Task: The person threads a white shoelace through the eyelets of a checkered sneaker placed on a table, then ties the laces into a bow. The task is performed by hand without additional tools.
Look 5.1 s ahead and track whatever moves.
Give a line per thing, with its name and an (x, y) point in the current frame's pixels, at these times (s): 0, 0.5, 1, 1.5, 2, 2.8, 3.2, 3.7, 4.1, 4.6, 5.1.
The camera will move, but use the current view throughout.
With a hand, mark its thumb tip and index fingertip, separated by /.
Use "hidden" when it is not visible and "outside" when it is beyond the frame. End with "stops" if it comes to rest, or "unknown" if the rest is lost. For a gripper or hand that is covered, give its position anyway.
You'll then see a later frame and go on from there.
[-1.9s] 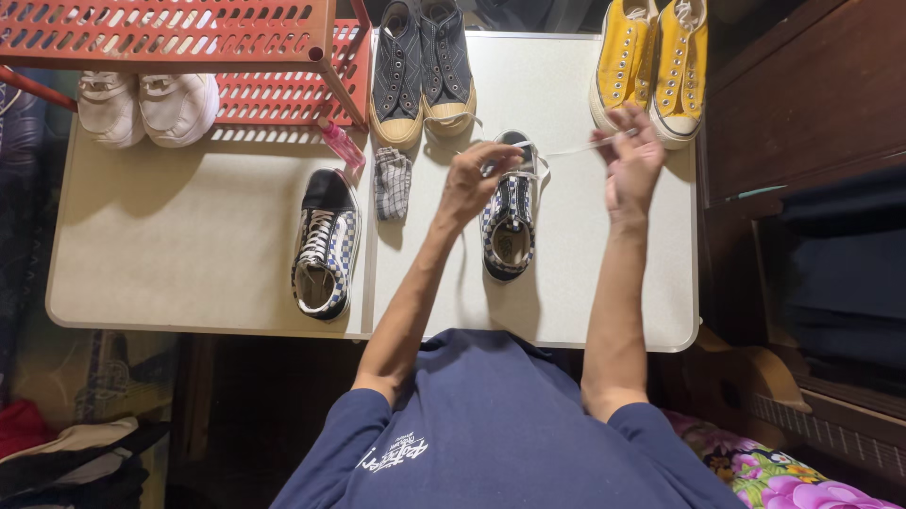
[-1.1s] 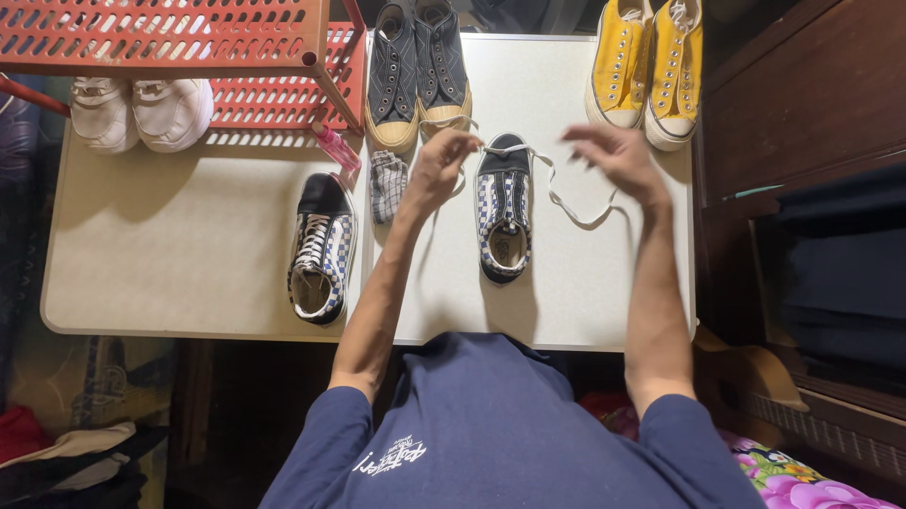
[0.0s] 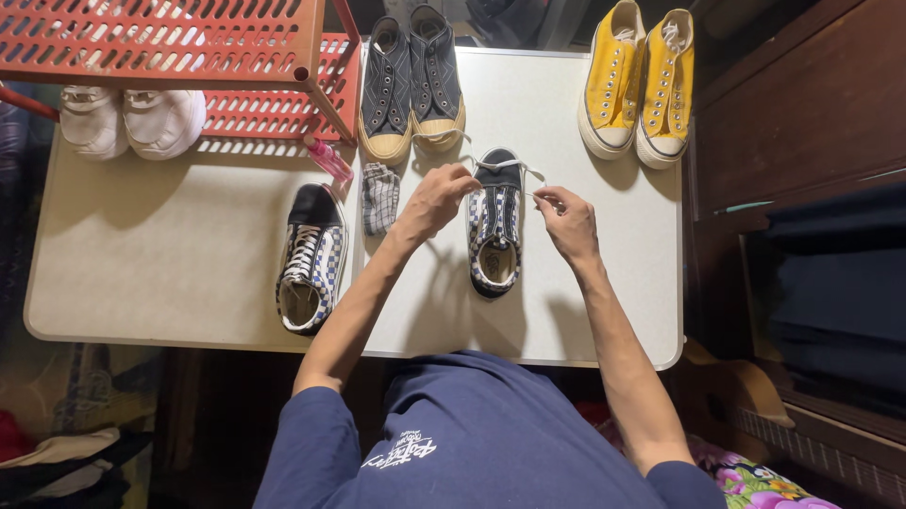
left hand: (474, 189)/(476, 188) (470, 191)/(471, 184) (475, 176)/(481, 172) (489, 179)/(491, 173) (488, 187)/(484, 187) (495, 193)/(488, 194) (486, 184)/(497, 182) (477, 182)/(488, 178) (481, 184)/(492, 176) (480, 184)/(487, 178) (489, 184)/(497, 171)
right hand: (538, 199)/(537, 194) (537, 198)/(532, 195) (532, 184)/(522, 183) (530, 183)/(520, 182) (529, 185)/(519, 183) (519, 189)/(518, 188) (496, 209)/(506, 210) (497, 211)/(499, 201) (497, 208)/(501, 201) (497, 206)/(497, 192) (494, 203)/(492, 191)

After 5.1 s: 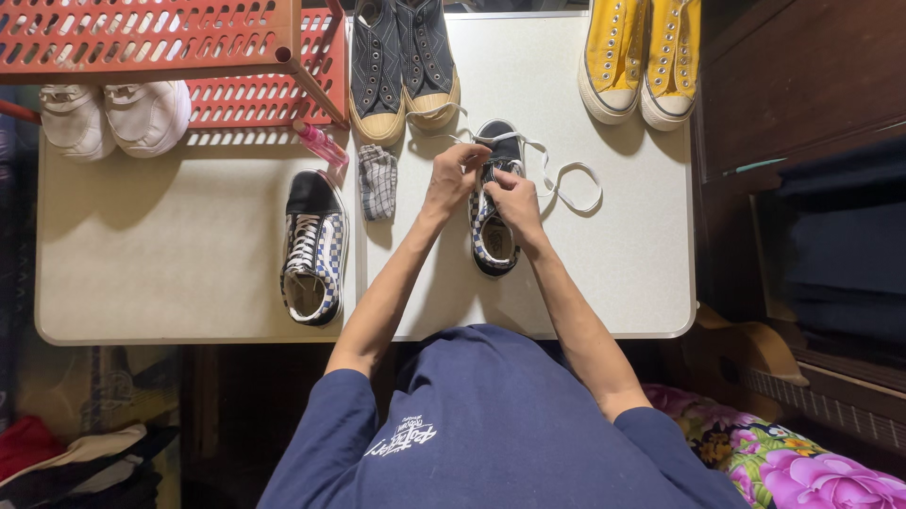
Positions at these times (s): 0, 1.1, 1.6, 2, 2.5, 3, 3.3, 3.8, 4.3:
left hand: (480, 164)/(487, 151) (476, 164)/(479, 159) (477, 162)/(482, 161) (472, 163)/(474, 164) (478, 165)/(481, 162) (470, 168)/(475, 168) (474, 168)/(480, 167) (484, 169)/(482, 167) (486, 197)/(474, 158)

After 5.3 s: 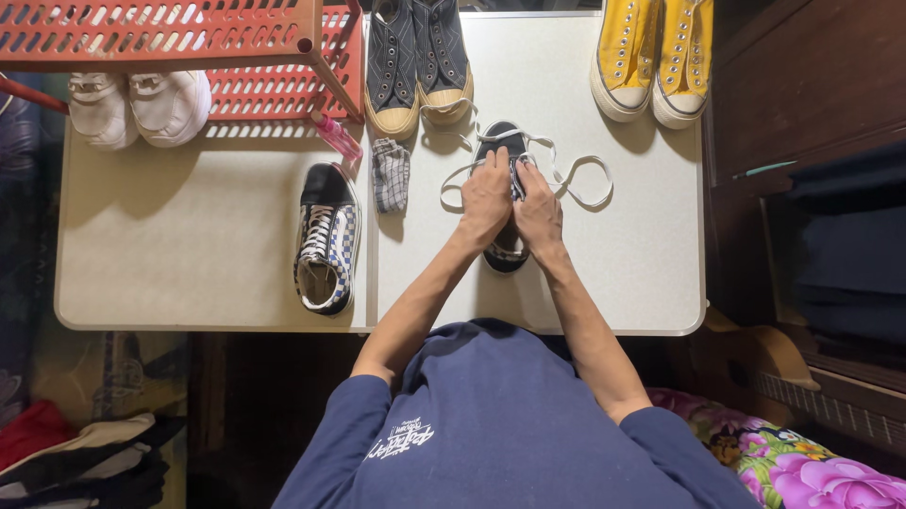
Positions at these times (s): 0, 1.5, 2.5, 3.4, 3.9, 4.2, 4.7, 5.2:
left hand: (502, 181)/(501, 148) (510, 168)/(501, 153) (489, 161)/(495, 142) (490, 165)/(490, 140) (492, 166)/(489, 145) (493, 164)/(490, 143) (499, 171)/(505, 164) (512, 174)/(502, 169)
right hand: (522, 198)/(521, 163) (521, 181)/(520, 169) (527, 179)/(528, 169) (511, 188)/(501, 170) (500, 178)/(501, 171) (500, 174)/(502, 172) (508, 183)/(509, 179) (521, 182)/(521, 161)

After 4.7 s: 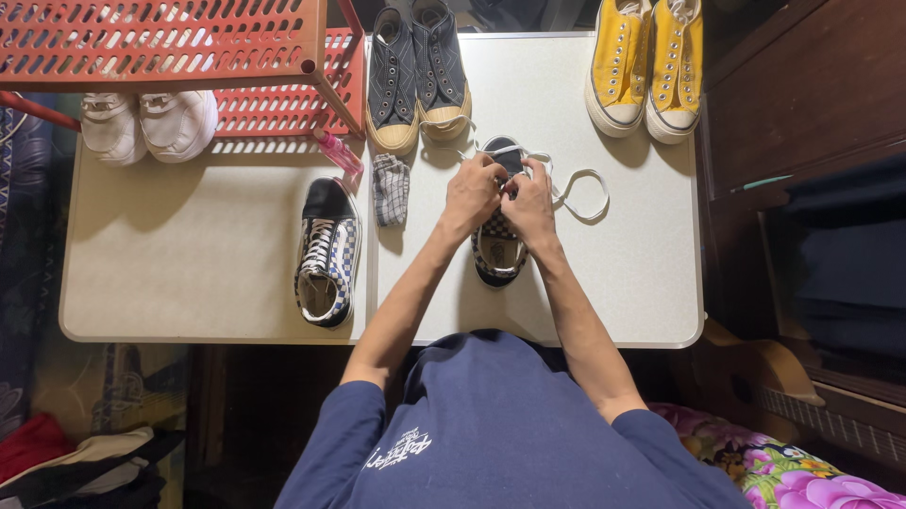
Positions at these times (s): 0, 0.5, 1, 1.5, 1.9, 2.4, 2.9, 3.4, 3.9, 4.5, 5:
right hand: (506, 195)/(507, 192) (519, 194)/(519, 174) (520, 192)/(515, 178) (516, 189)/(519, 160) (522, 187)/(520, 165) (517, 185)/(522, 167) (526, 188)/(527, 164) (522, 191)/(512, 174) (514, 192)/(505, 183) (516, 193)/(509, 187) (515, 192)/(511, 190)

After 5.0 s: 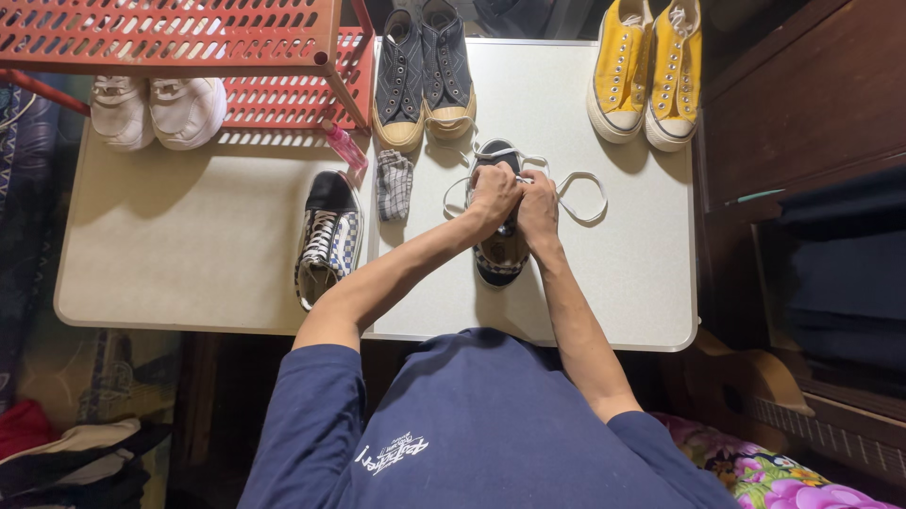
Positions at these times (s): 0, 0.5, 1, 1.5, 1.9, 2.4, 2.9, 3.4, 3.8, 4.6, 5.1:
white shoelace: (512, 151) (512, 150) (511, 152) (509, 152) (509, 151) (508, 152) (509, 153) (511, 155) (509, 164) (525, 178) (505, 163)
left hand: (496, 196)/(497, 184) (495, 187)/(492, 176) (497, 195)/(502, 177) (493, 182)/(499, 162) (497, 176)/(494, 173) (497, 181)/(495, 174) (485, 183)/(500, 167) (500, 205)/(499, 168) (502, 209)/(496, 171) (497, 200)/(517, 181) (507, 154)/(518, 153)
right hand: (514, 193)/(510, 191) (510, 193)/(507, 183) (506, 187)/(505, 182) (506, 186)/(506, 177) (504, 185)/(505, 179) (499, 183)/(499, 173) (495, 183)/(495, 176) (498, 183)/(497, 177) (508, 191)/(507, 180) (561, 145)/(563, 130) (520, 186)/(528, 149)

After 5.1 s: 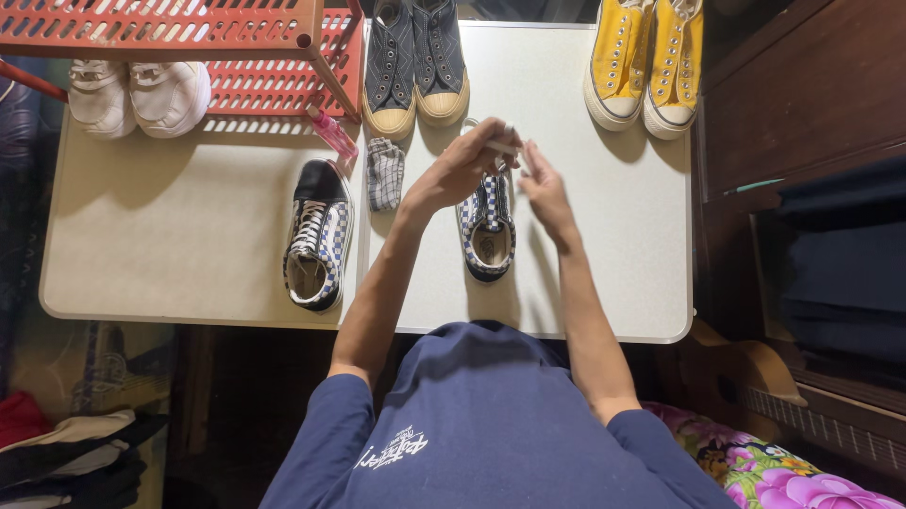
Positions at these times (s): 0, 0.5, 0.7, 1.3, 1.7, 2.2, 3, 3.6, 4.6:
white shoelace: (504, 150) (540, 154) (518, 151) (490, 173) (482, 182) (484, 184) (497, 202) (549, 162) (541, 198)
left hand: (506, 140)/(518, 139) (533, 116)/(572, 122) (532, 101)/(560, 110) (455, 80)/(500, 63) (481, 153)/(472, 130) (496, 150)/(464, 97) (493, 150)/(464, 95) (517, 171)/(526, 177) (541, 185)/(541, 181)
right hand: (519, 175)/(528, 136) (492, 180)/(486, 174) (490, 174)/(481, 166) (491, 176)/(480, 165) (489, 190)/(478, 177) (493, 199)/(480, 182) (530, 207)/(507, 196) (623, 125)/(609, 115) (553, 162)/(537, 155)

